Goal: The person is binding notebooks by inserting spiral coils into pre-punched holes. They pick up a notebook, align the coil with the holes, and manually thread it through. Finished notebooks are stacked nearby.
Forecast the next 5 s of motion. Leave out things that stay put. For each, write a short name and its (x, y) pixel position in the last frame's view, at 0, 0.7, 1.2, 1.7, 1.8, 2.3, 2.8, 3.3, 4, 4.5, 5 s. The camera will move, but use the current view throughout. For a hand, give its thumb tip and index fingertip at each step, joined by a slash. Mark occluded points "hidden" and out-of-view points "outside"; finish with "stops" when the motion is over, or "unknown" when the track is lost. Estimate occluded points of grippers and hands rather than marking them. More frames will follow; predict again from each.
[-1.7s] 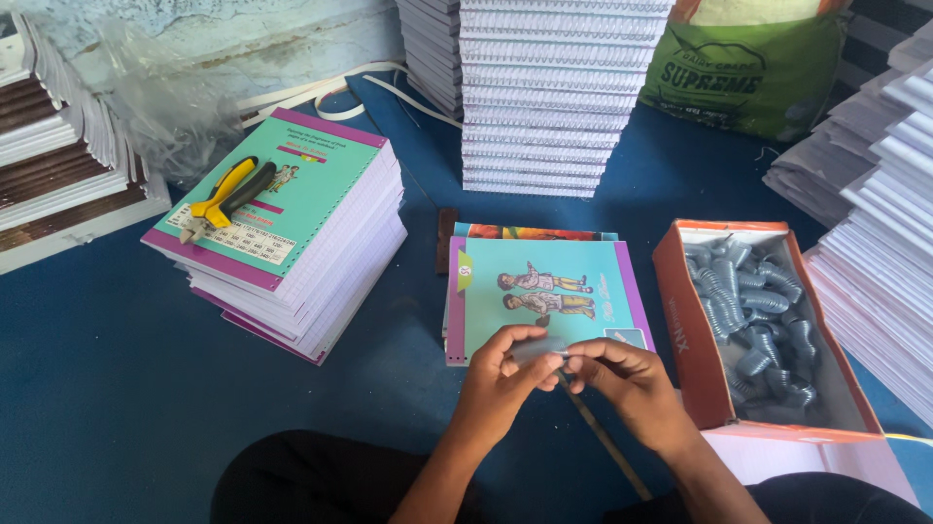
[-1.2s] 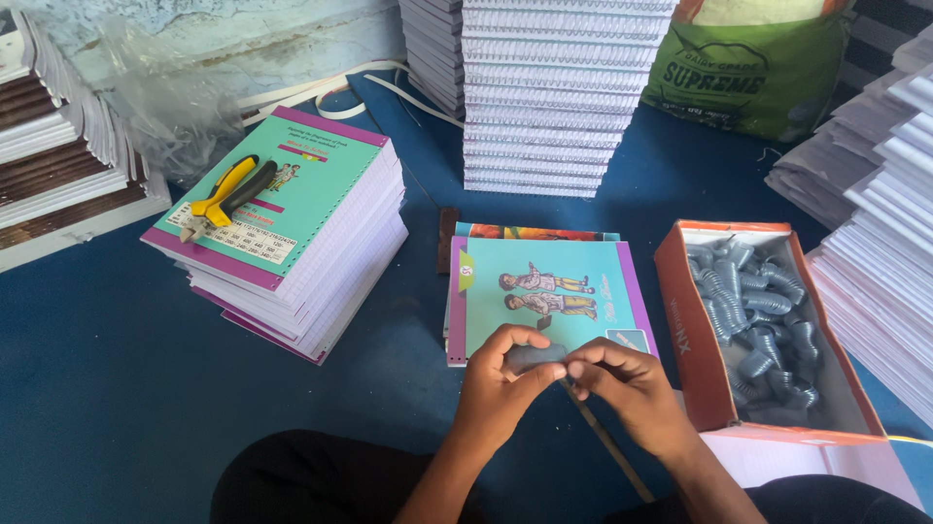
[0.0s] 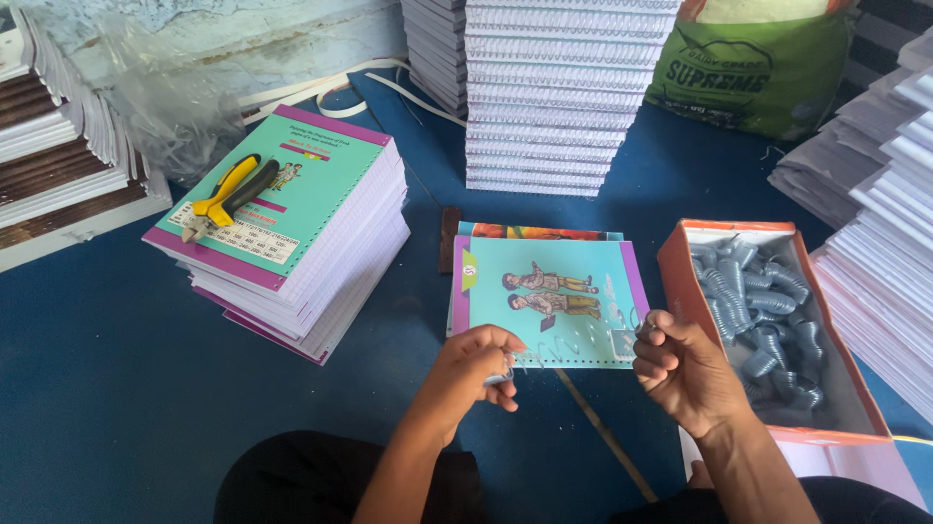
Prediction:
clear plastic spiral coil: (561, 354) (560, 360) (544, 337) (533, 302) (532, 302) (545, 329) (539, 346) (548, 353) (553, 351) (583, 354) (542, 308)
left hand: (505, 358)/(520, 357) (515, 371)/(539, 371) (499, 334)/(497, 340) (385, 312)/(389, 316) (371, 309)/(373, 313) (476, 334)/(479, 338) (539, 356)/(538, 348) (547, 363)/(548, 350) (548, 365)/(546, 339) (517, 366)/(532, 369) (404, 305)/(410, 325)
right hand: (666, 318)/(664, 329) (630, 334)/(633, 348) (639, 322)/(637, 330) (753, 307)/(759, 314) (773, 312)/(776, 315) (663, 302)/(666, 312) (599, 341)/(601, 332) (564, 363)/(556, 346) (575, 358)/(563, 354) (664, 309)/(651, 314) (694, 304)/(697, 309)

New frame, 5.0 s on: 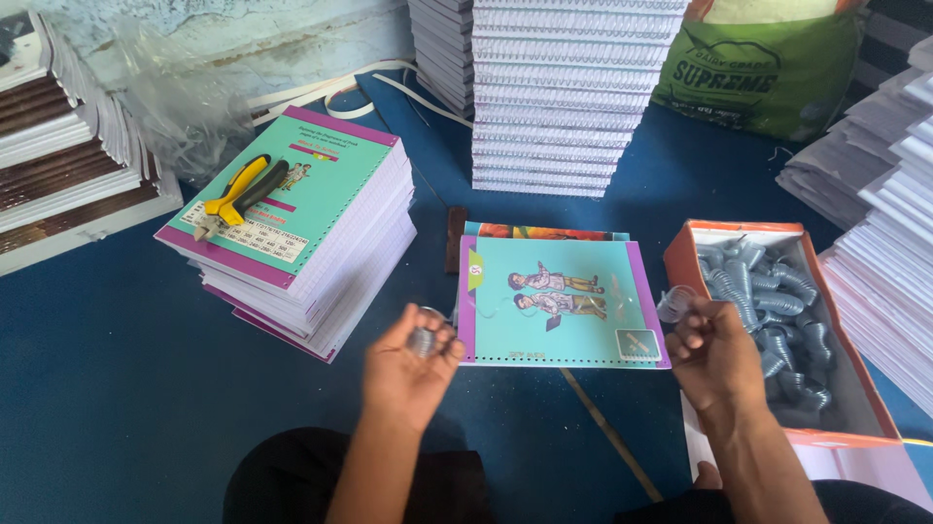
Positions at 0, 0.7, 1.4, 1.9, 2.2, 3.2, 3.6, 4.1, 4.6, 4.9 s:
clear plastic spiral coil: (547, 307) (553, 304) (580, 323) (557, 353) (562, 349) (584, 329) (570, 321) (526, 296) (571, 300) (580, 311)
left hand: (409, 303)/(415, 324) (423, 312)/(428, 322) (550, 360)/(552, 355) (559, 373)/(561, 352) (573, 382)/(571, 350) (545, 356)/(547, 363) (479, 330)/(492, 330) (295, 314)/(302, 321) (425, 318)/(432, 317) (536, 351)/(542, 362)
right hand: (700, 304)/(702, 309) (709, 295)/(703, 299) (606, 336)/(628, 321) (562, 359)/(556, 344) (581, 350)/(576, 350) (610, 328)/(602, 331) (652, 312)/(639, 316) (700, 297)/(691, 297) (702, 288)/(680, 290) (610, 312)/(599, 304)

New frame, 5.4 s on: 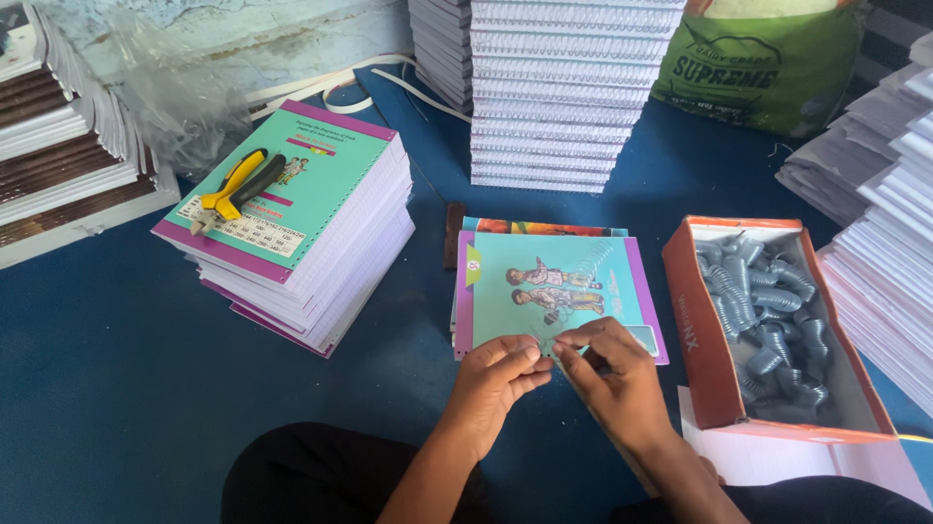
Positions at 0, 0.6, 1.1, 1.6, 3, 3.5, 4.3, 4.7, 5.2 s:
clear plastic spiral coil: (563, 306) (569, 317) (576, 316) (566, 297) (556, 326) (555, 339) (516, 366) (456, 377) (446, 371)
left hand: (530, 346)/(538, 348) (537, 349)/(522, 341) (537, 352)/(539, 348) (383, 296)/(391, 304) (503, 322)/(496, 316) (514, 380)/(520, 347) (478, 374)/(487, 355) (427, 360)/(451, 357) (451, 388)/(465, 367)
right hand: (562, 353)/(561, 340) (559, 356)/(554, 354) (571, 347)/(562, 349) (662, 303)/(646, 309) (547, 364)/(537, 356) (562, 345)/(542, 369) (541, 353)/(525, 351) (497, 363)/(490, 380) (467, 360)/(459, 380)

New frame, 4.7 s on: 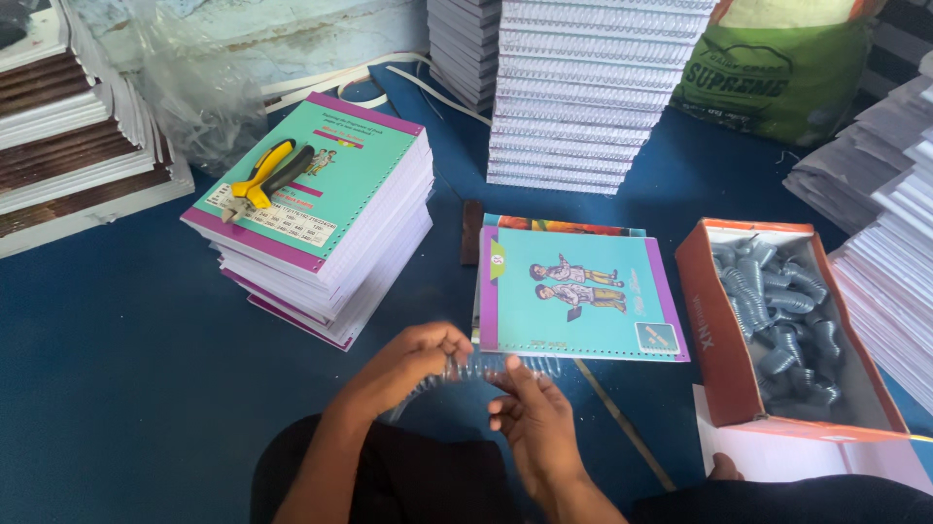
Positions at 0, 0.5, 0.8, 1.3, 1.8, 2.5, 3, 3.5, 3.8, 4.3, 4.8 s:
clear plastic spiral coil: (474, 371) (463, 366) (426, 368) (435, 373) (433, 376) (430, 372) (433, 354) (448, 353) (449, 353) (448, 353) (445, 373)
left hand: (447, 353)/(470, 352) (469, 382)/(481, 362) (442, 350)/(460, 336) (451, 362)/(468, 336) (458, 359)/(471, 341) (445, 348)/(462, 331) (466, 360)/(460, 345) (475, 364)/(469, 356) (475, 364)/(469, 358) (471, 362)/(466, 356) (478, 338)/(480, 351)
right hand: (515, 359)/(506, 376) (485, 355)/(474, 375) (569, 357)/(557, 348) (676, 319)/(681, 332) (667, 324)/(679, 324) (667, 320)/(696, 313) (586, 368)/(588, 351) (487, 374)/(488, 367) (489, 362)/(482, 361) stops

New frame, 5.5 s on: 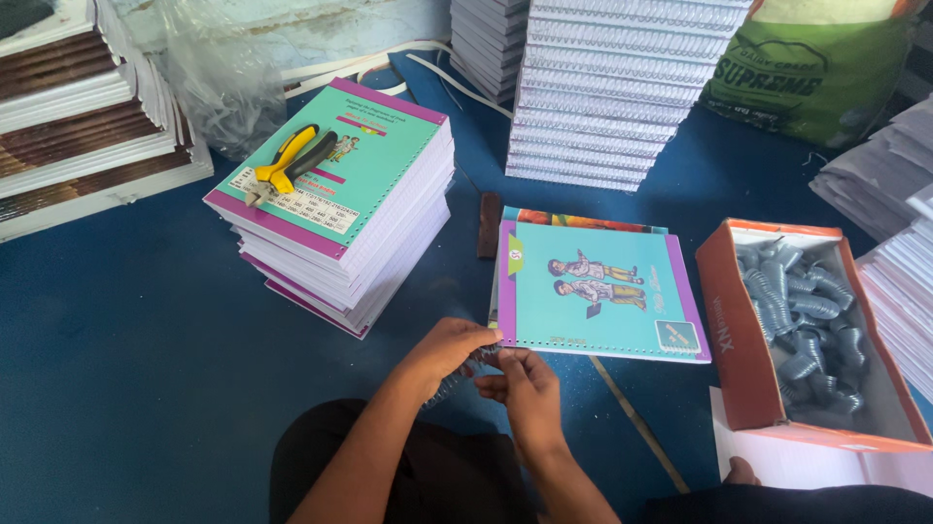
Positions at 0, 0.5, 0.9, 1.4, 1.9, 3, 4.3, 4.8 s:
clear plastic spiral coil: (464, 368) (469, 363) (474, 361) (476, 359) (476, 359) (479, 357) stops

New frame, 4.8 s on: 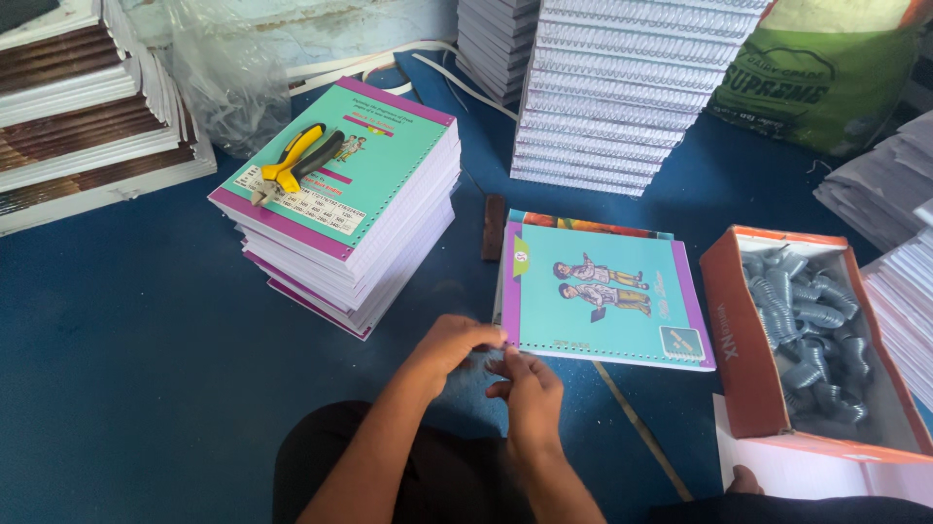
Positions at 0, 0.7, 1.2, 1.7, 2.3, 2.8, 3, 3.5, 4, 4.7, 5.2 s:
clear plastic spiral coil: (487, 358) (491, 356) (492, 354) (496, 351) (498, 354) (501, 351) (503, 350) (509, 348) (511, 348) stops

